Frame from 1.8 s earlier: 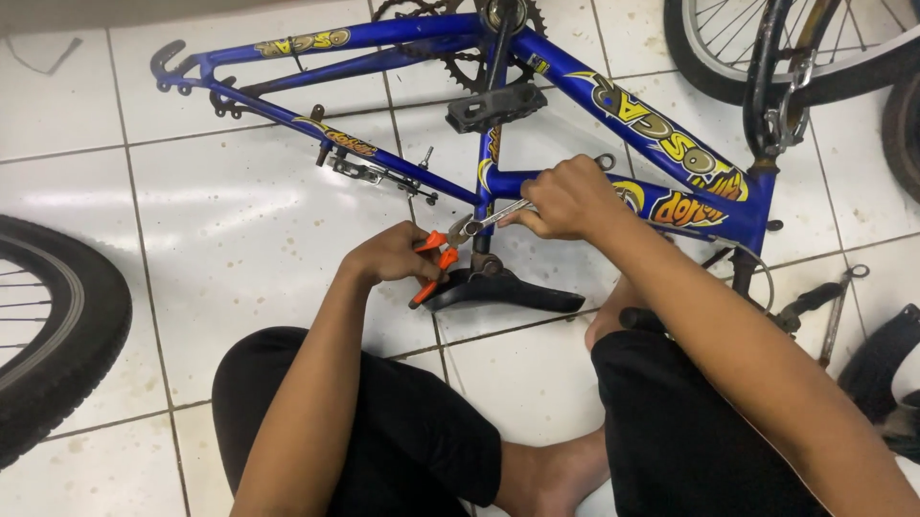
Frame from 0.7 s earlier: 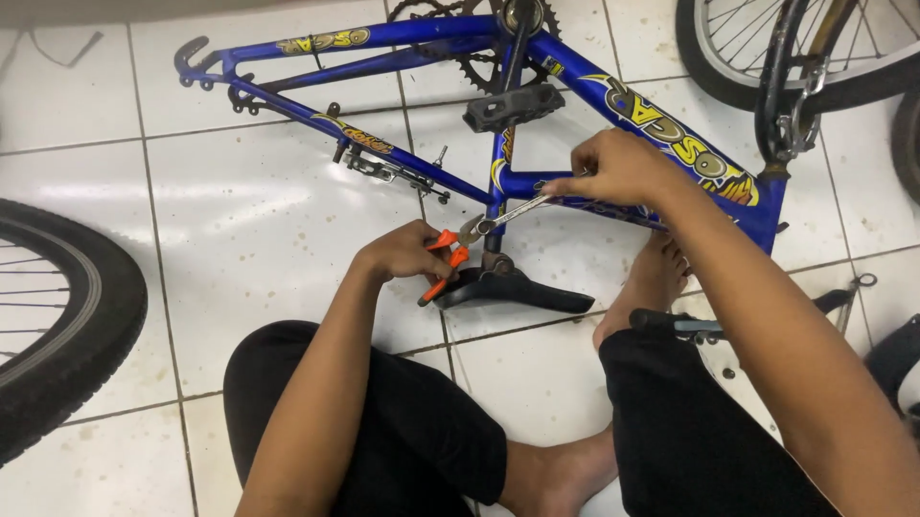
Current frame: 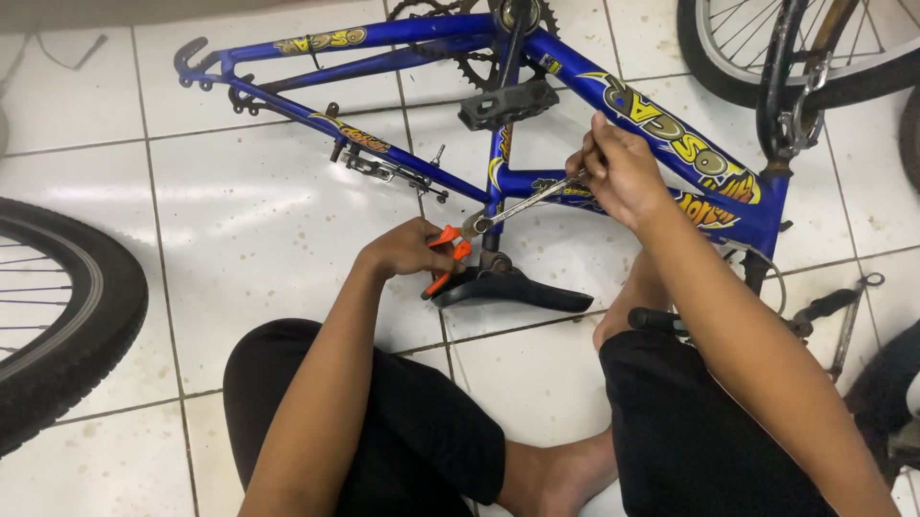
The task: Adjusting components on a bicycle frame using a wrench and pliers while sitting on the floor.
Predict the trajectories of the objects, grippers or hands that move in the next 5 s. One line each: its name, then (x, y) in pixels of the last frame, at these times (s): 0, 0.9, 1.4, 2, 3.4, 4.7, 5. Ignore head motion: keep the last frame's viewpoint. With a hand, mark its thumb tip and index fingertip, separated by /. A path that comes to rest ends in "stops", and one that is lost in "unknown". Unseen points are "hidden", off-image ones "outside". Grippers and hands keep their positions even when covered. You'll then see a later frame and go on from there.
left hand: (457, 271)/(449, 262) (466, 259)/(451, 262) (440, 258)/(435, 260) (458, 252)/(452, 258) (460, 264)/(430, 257) (477, 255)/(457, 250) (453, 255)/(435, 241)
right hand: (599, 112)/(587, 147) (604, 118)/(573, 132) (606, 115)/(580, 134) (610, 114)/(584, 133) (586, 137)/(579, 165) stops

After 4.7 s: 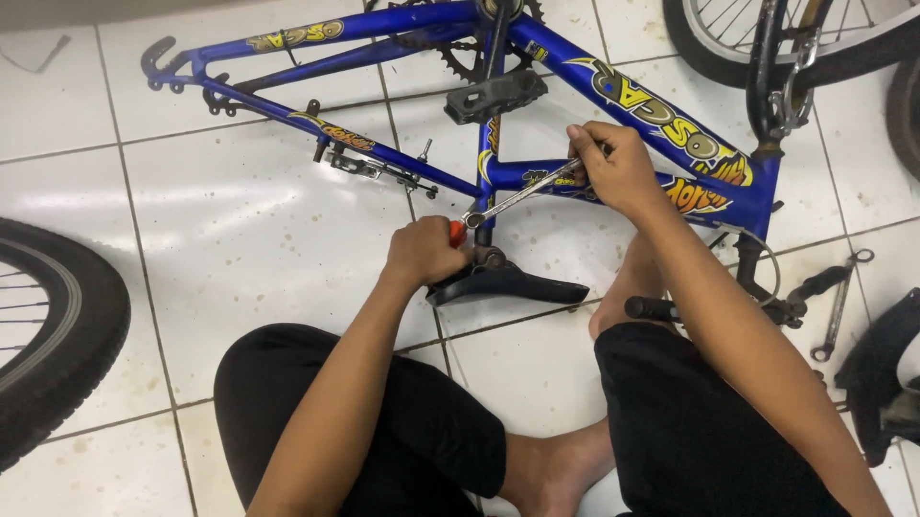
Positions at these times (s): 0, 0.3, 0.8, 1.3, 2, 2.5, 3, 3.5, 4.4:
orange-handled pliers: (456, 234) (441, 238) (433, 232) (433, 234) (437, 246) (445, 243) stops
left hand: (466, 256)/(446, 251) (443, 256)/(424, 243) (418, 255)/(414, 238) (434, 258)/(421, 244) (424, 246)/(433, 249) (425, 235)/(418, 250) (444, 242)/(447, 252) (442, 250)/(452, 252) (440, 265)/(453, 260)
right hand: (571, 127)/(569, 161) (573, 130)/(569, 162) (574, 131)/(570, 161) (573, 130)/(567, 161) (577, 130)/(571, 159) (578, 131)/(572, 162) (579, 130)/(573, 163) (578, 130)/(573, 162) (560, 220)/(580, 151)

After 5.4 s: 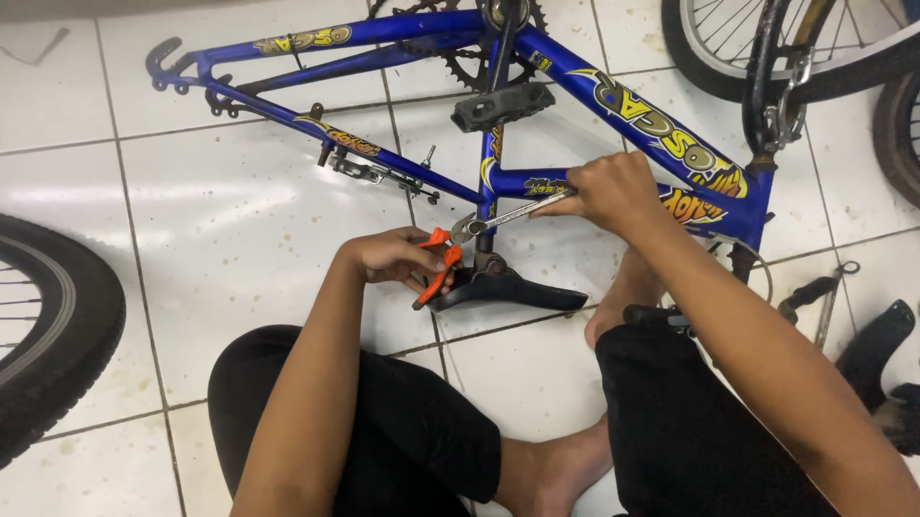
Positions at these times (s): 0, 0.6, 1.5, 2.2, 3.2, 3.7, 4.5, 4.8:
right hand: (538, 215)/(580, 192) (538, 229)/(578, 218) (533, 223)/(569, 202) (515, 215)/(526, 207) (529, 218)/(531, 210) (531, 225)/(532, 215) (572, 206)/(571, 225) (555, 223)/(570, 229)

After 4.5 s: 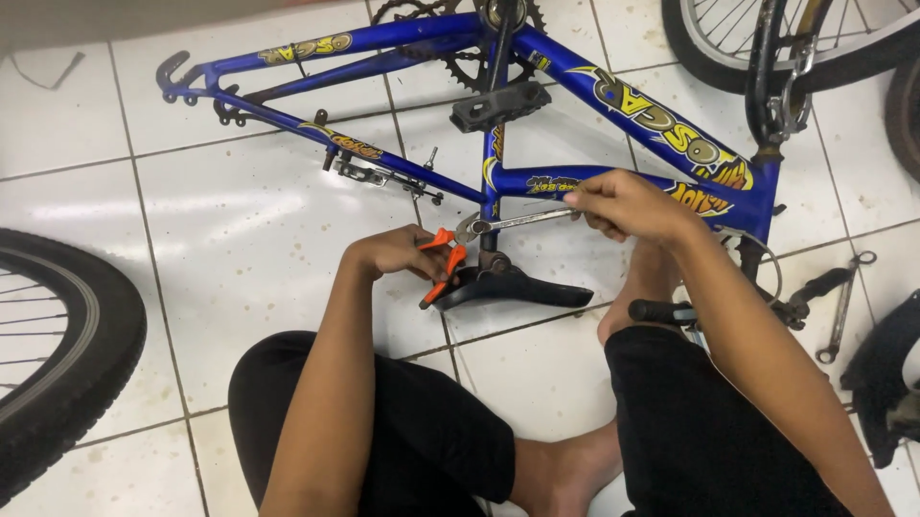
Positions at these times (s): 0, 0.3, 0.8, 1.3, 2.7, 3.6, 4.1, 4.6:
orange-handled pliers: (451, 246) (448, 246) (448, 245) (448, 248) (450, 253) (456, 256) (450, 251) (430, 253)
silver ring wrench: (552, 214) (545, 215) (547, 213) (546, 213) (549, 246) (545, 251) (545, 244) (543, 228)
left hand: (440, 282)/(444, 261) (442, 285)/(448, 261) (441, 283)/(449, 261) (450, 281)/(448, 264) (451, 286)/(445, 271) (465, 276)/(447, 264) (435, 259)/(436, 247) (405, 256)/(414, 244)
right hand: (576, 202)/(577, 221) (560, 220)/(575, 226) (562, 215)/(577, 222) (555, 210)/(573, 218) (571, 266)/(582, 280) (564, 260)/(562, 252) (562, 250)/(568, 246) (567, 250)/(562, 251)

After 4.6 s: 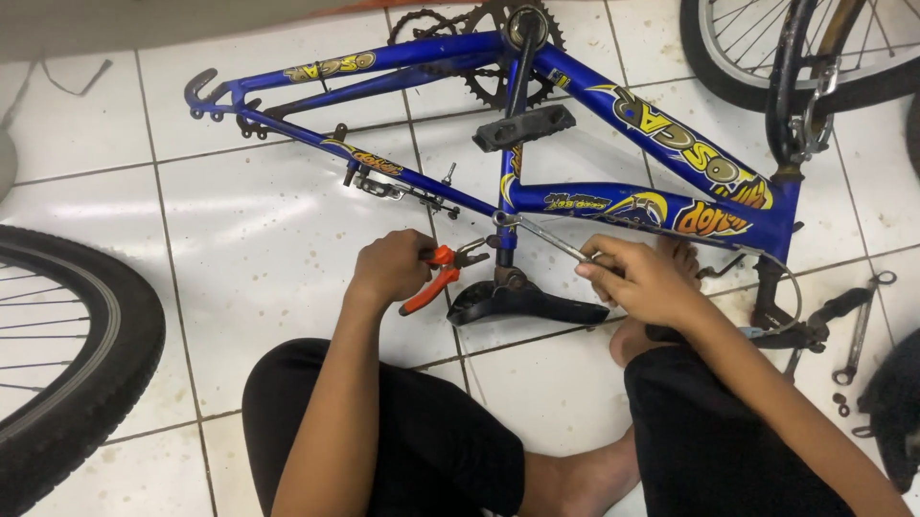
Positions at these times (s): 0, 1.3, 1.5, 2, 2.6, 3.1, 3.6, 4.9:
orange-handled pliers: (446, 266) (462, 262) (462, 262) (466, 265) (453, 262) (452, 261) (434, 269) (428, 283)
silver ring wrench: (562, 246) (565, 264) (568, 264) (570, 265) (574, 265) (572, 265) (570, 261) (560, 276)
left hand: (421, 269)/(430, 256) (438, 267)/(455, 268) (450, 272)/(459, 266) (465, 286)/(448, 272) (457, 282)/(436, 273) (455, 285)/(437, 275) (435, 286)/(422, 283) (418, 297)/(403, 293)
right hand: (586, 269)/(581, 269) (565, 278)/(572, 295) (568, 277)/(575, 296) (568, 278)/(583, 296) (570, 278)/(586, 296) (572, 280)/(588, 294) (573, 279)/(585, 296) (561, 294)/(579, 319)

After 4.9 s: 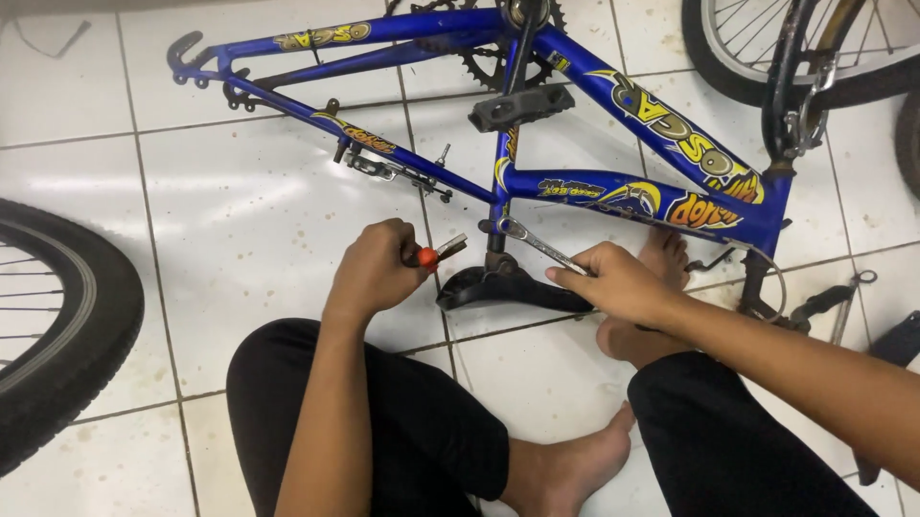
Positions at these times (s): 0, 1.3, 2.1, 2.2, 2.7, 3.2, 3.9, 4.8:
orange-handled pliers: (428, 257) (545, 241) (479, 243) (455, 240) (446, 237) (451, 237) (457, 239) (444, 222)
silver ring wrench: (559, 257) (548, 258) (502, 256) (511, 259) (561, 252) stops
left hand: (418, 271)/(403, 266) (540, 311)/(530, 257) (505, 322)/(492, 269) (471, 316)/(459, 276) (428, 284)/(437, 261) (433, 274)/(443, 254) (434, 260)/(446, 264) (422, 249)/(437, 227)
right hand: (560, 275)/(576, 300) (541, 270)/(538, 278) (505, 268)/(498, 290) (516, 271)/(509, 290) (560, 264)/(554, 291) (564, 265)/(557, 294) stops

